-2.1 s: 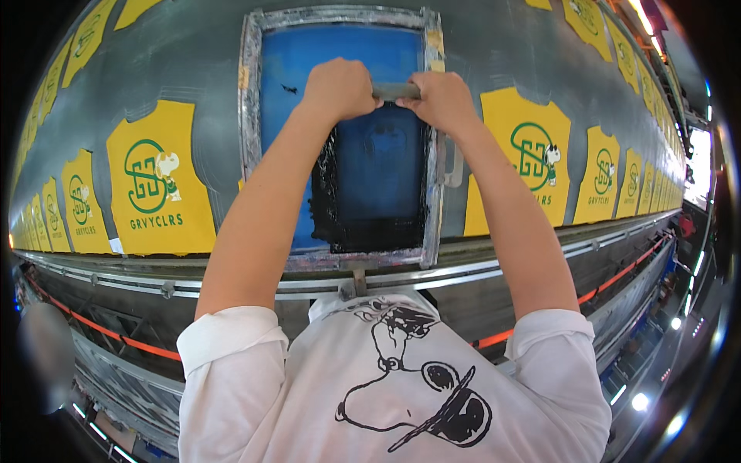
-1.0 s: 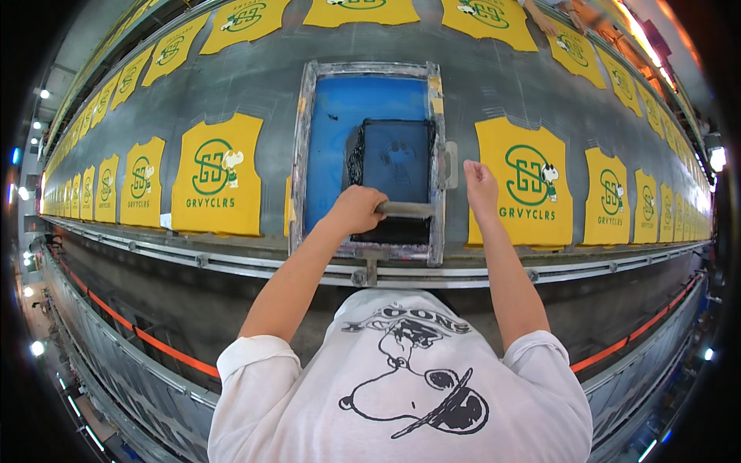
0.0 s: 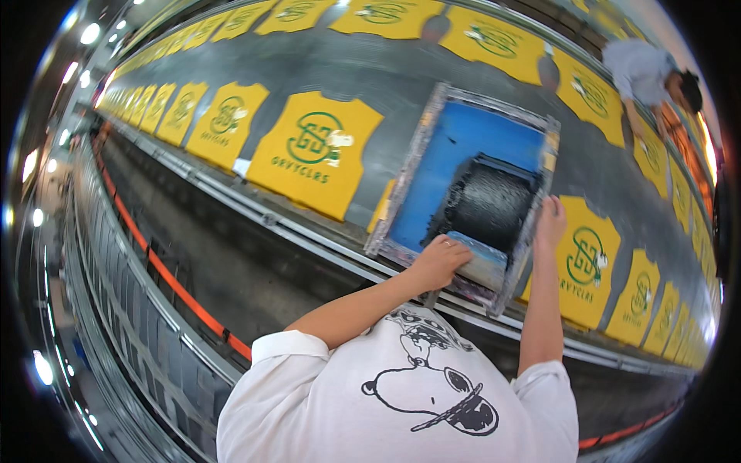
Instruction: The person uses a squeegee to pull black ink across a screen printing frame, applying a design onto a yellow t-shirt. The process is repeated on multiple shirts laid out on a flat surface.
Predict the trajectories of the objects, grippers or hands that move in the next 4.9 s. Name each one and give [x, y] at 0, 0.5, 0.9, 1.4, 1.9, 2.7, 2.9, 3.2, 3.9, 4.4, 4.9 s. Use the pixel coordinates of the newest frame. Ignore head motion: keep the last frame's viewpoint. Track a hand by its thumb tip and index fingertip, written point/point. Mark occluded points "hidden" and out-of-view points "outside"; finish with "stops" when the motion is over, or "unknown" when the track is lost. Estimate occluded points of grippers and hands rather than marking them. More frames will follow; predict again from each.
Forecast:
blue screen printing frame: [469, 191] [362, 150] [331, 142] [327, 140] [326, 139] [329, 139] [329, 139] [329, 139] [329, 139] [329, 139] [340, 144]
squeegee: [475, 260] [363, 221] [293, 149] [314, 160] [355, 122] [346, 125] [332, 152] [314, 188] [349, 127] [315, 189] [318, 180]
left hand: [449, 270]/[470, 255] [344, 227]/[360, 213] [287, 162]/[284, 159] [309, 174]/[302, 173] [341, 123]/[348, 118] [336, 131]/[335, 124] [326, 156]/[326, 147] [307, 192]/[311, 180] [341, 132]/[339, 123] [308, 194]/[313, 181] [303, 180]/[313, 175]
right hand: [546, 197]/[550, 196] [440, 162]/[450, 161] [393, 153]/[407, 152] [383, 150]/[400, 147] [384, 151]/[401, 149] [353, 136]/[362, 135] [345, 162]/[352, 160] [329, 199]/[330, 196] [357, 134]/[366, 132] [319, 200]/[331, 194] [382, 148]/[402, 151]

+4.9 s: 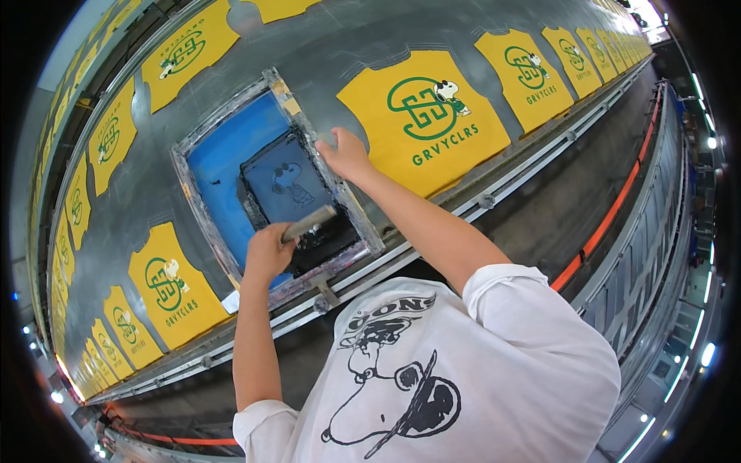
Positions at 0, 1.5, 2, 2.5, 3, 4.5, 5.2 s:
blue screen printing frame: [273, 185] [196, 246] [183, 262] stops
squeegee: [303, 227] [227, 300] [196, 314] [167, 243] [156, 249] [176, 267] [174, 264]
left hand: [292, 242]/[294, 228] [228, 318]/[224, 296] [192, 326]/[189, 308] [163, 255]/[163, 242] [159, 256]/[157, 249] [179, 277]/[171, 274] [172, 279]/[167, 274]
right hand: [319, 143]/[333, 131] [216, 205]/[224, 196] [194, 241]/[202, 224] [197, 243]/[202, 228] [164, 253]/[163, 240] [184, 266]/[184, 261] [195, 242]/[207, 234]

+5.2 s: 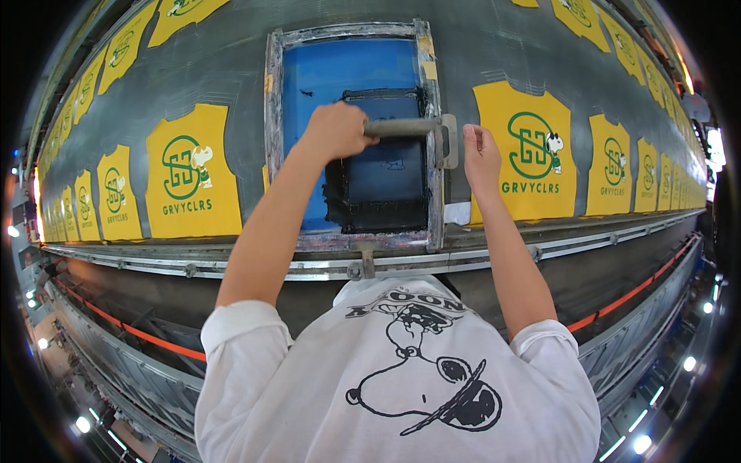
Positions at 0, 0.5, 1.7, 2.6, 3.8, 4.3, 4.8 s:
blue screen printing frame: [353, 131] [357, 129] [209, 153] [201, 161] stops
squeegee: [391, 127] [394, 140] [210, 224] [209, 123] [209, 121] [214, 207] [209, 181]
left hand: [374, 142]/[358, 131] [373, 158]/[386, 137] [199, 236]/[205, 215] [202, 133]/[199, 124] [204, 128]/[200, 121] [207, 212]/[206, 202] [200, 191]/[199, 183]
right hand: [464, 128]/[465, 129] [451, 114]/[451, 113] [252, 134]/[269, 125] [211, 126]/[220, 117] [215, 123]/[223, 116] [222, 207]/[223, 204] [214, 162]/[228, 153]

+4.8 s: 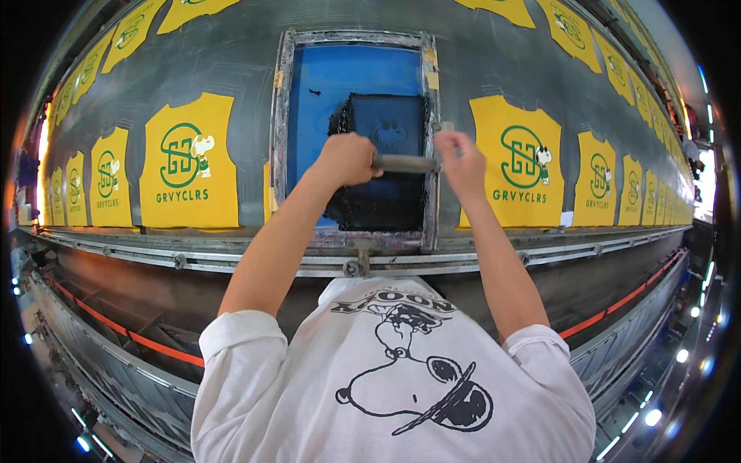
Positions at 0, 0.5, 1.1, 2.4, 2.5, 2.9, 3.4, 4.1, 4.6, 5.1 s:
blue screen printing frame: [354, 137] [361, 136] [337, 124] [206, 147] stops
squeegee: [394, 164] [400, 118] [363, 217] [204, 113] [202, 114] [199, 157] [192, 174] [207, 158] [204, 208] [206, 119]
left hand: [379, 173]/[369, 163] [383, 130]/[391, 116] [339, 234]/[357, 208] [198, 124]/[197, 117] [199, 122]/[193, 116] [198, 165]/[192, 155] [189, 181]/[186, 174] [202, 168]/[197, 160] [198, 220]/[201, 204] [193, 132]/[198, 122]
right hand: [433, 145]/[439, 141] [450, 126]/[451, 125] [435, 95]/[439, 93] [200, 125]/[218, 102] [204, 123]/[215, 109] [212, 161]/[212, 155] [203, 177]/[203, 172] [215, 163]/[219, 157] [228, 150]/[252, 140] [258, 124]/[267, 131]

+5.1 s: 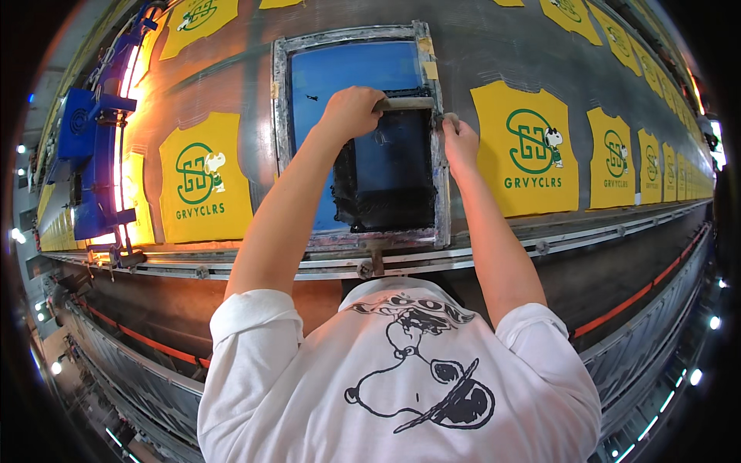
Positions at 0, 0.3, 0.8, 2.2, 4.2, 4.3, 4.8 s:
blue screen printing frame: [359, 137] [358, 132] [437, 125] [566, 307] [410, 360] [415, 356] [341, 382]
squeegee: [396, 104] [389, 180] [405, 179] [535, 300] [300, 367] [304, 350] [267, 361]
left hand: [378, 117]/[381, 107] [376, 200]/[388, 180] [399, 189]/[382, 190] [539, 294]/[532, 287] [277, 357]/[312, 343] [277, 341]/[311, 329] [237, 358]/[275, 336]
right hand: [444, 118]/[445, 125] [446, 119]/[445, 124] [554, 121]/[552, 124] [582, 349]/[578, 343] [475, 377]/[470, 373] [465, 380]/[464, 373] [482, 424]/[478, 403]

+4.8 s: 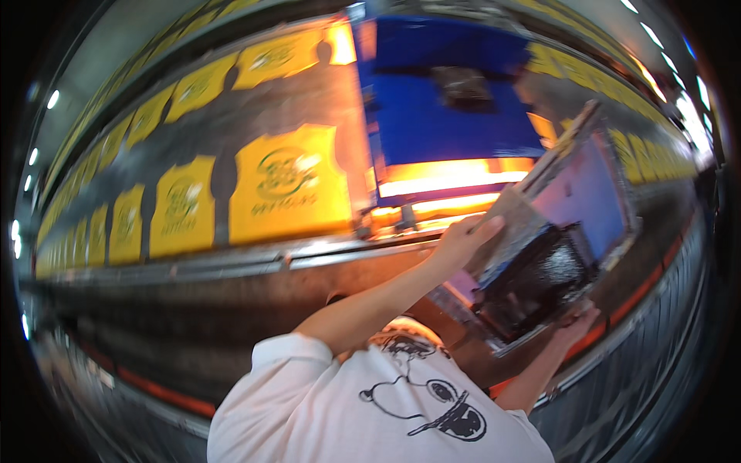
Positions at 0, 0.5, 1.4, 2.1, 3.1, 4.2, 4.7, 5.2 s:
blue screen printing frame: [544, 237] [343, 139] [284, 174] [286, 178] [284, 180] [284, 180] [301, 188] [299, 180]
squeegee: [504, 235] [272, 170] [231, 198] [306, 146] [301, 218] [304, 216] [304, 158] [303, 197]
left hand: [497, 223]/[494, 229] [245, 161]/[271, 160] [214, 189]/[229, 194] [296, 151]/[299, 144] [287, 224]/[290, 217] [297, 224]/[293, 215] [294, 167]/[293, 160] [294, 215]/[302, 196]
right hand: [599, 310]/[588, 300] [484, 140]/[487, 134] [346, 153]/[356, 152] [342, 162]/[358, 154] [316, 224]/[316, 216] [318, 222]/[320, 214] [358, 157]/[366, 156] [354, 152]/[359, 152]

